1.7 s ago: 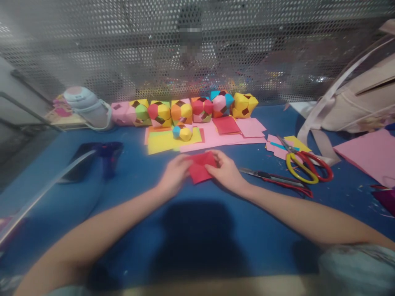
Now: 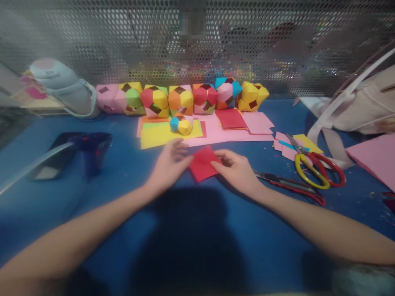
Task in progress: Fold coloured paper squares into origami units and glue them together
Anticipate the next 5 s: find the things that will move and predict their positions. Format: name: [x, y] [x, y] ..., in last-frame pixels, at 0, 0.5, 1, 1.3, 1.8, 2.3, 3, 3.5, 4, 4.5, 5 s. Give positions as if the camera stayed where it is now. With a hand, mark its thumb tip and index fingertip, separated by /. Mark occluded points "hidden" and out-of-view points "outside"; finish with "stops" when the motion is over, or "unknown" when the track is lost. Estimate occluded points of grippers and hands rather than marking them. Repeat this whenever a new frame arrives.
small red origami paper: [204, 164] [202, 173] [204, 171] [202, 171] [205, 170] [209, 180] [204, 177] [205, 180] [202, 178] stops
left hand: [191, 158]/[184, 142] [196, 172]/[196, 156] [196, 168]/[193, 148] [196, 169]/[192, 145] [195, 163]/[202, 160] [201, 171]/[206, 178] [202, 169]/[205, 171] [203, 172]/[205, 175] [199, 169]/[206, 177] [198, 174]/[208, 174] [203, 169]/[206, 171]
right hand: [212, 162]/[208, 157] [208, 171]/[209, 163] [207, 168]/[208, 164] [207, 167]/[208, 164] [209, 161]/[216, 156] [211, 165]/[213, 168] [208, 174]/[206, 170] [208, 171]/[206, 172] [214, 173]/[202, 176] [212, 172]/[206, 171] [207, 173]/[205, 166]

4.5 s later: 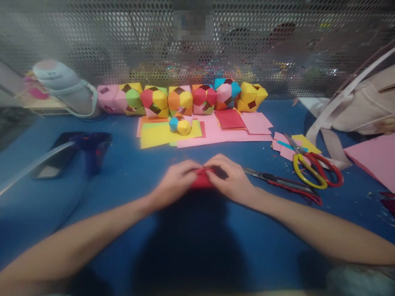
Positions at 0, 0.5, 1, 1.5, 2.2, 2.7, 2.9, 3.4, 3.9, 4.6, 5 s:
left hand: [196, 173]/[206, 173] [201, 168]/[204, 171] [199, 167]/[203, 168] [201, 169]/[203, 171] [202, 171]/[203, 174] [192, 169]/[203, 167] [190, 171]/[203, 168] [198, 166]/[204, 166] [201, 172]/[205, 175] [198, 172]/[193, 173] [197, 173]/[192, 174]

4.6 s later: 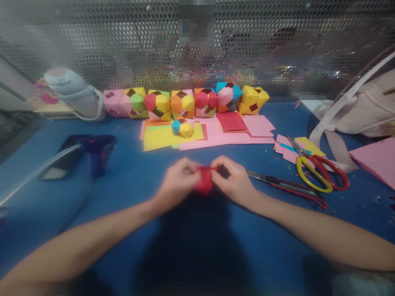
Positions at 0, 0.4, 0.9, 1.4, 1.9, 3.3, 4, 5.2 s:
left hand: [200, 174]/[195, 175] [199, 175]/[194, 176] [199, 173]/[195, 174] [201, 175]/[204, 177] [200, 172]/[203, 175] [203, 171]/[208, 173] [204, 171]/[206, 177] [200, 166]/[204, 165]

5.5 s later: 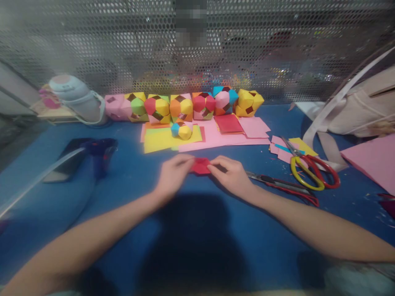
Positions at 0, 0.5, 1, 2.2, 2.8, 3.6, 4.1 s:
small red origami paper: [201, 167] [204, 170] [202, 171] [203, 175] [200, 174] stops
left hand: [194, 162]/[195, 161] [202, 169]/[195, 170] [200, 168]/[196, 169] [202, 170]/[202, 171] [198, 166]/[200, 168] [198, 169]/[198, 170] [197, 170]/[197, 170]

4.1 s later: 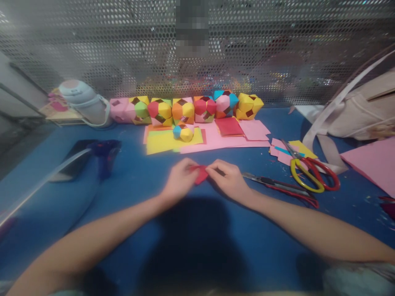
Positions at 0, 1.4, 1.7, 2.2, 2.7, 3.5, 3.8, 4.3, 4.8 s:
left hand: [198, 171]/[198, 171] [201, 167]/[204, 169] [201, 168]/[204, 171] [201, 170]/[206, 172] [201, 169]/[205, 171] [201, 168]/[205, 171] [201, 168]/[205, 171] [201, 168]/[205, 171] [203, 170]/[206, 174]

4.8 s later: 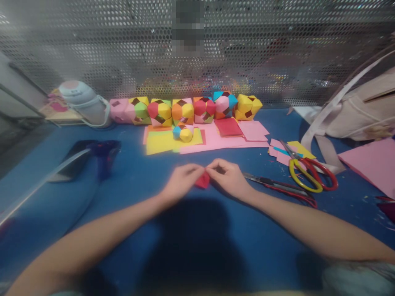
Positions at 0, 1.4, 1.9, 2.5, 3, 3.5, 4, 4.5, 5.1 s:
right hand: [207, 170]/[207, 174] [205, 172]/[206, 173] [205, 171]/[205, 172] [207, 171]/[207, 176] [204, 172]/[204, 171] [208, 169]/[206, 175] [207, 172]/[203, 167] [205, 174]/[203, 169] [209, 172]/[205, 174]

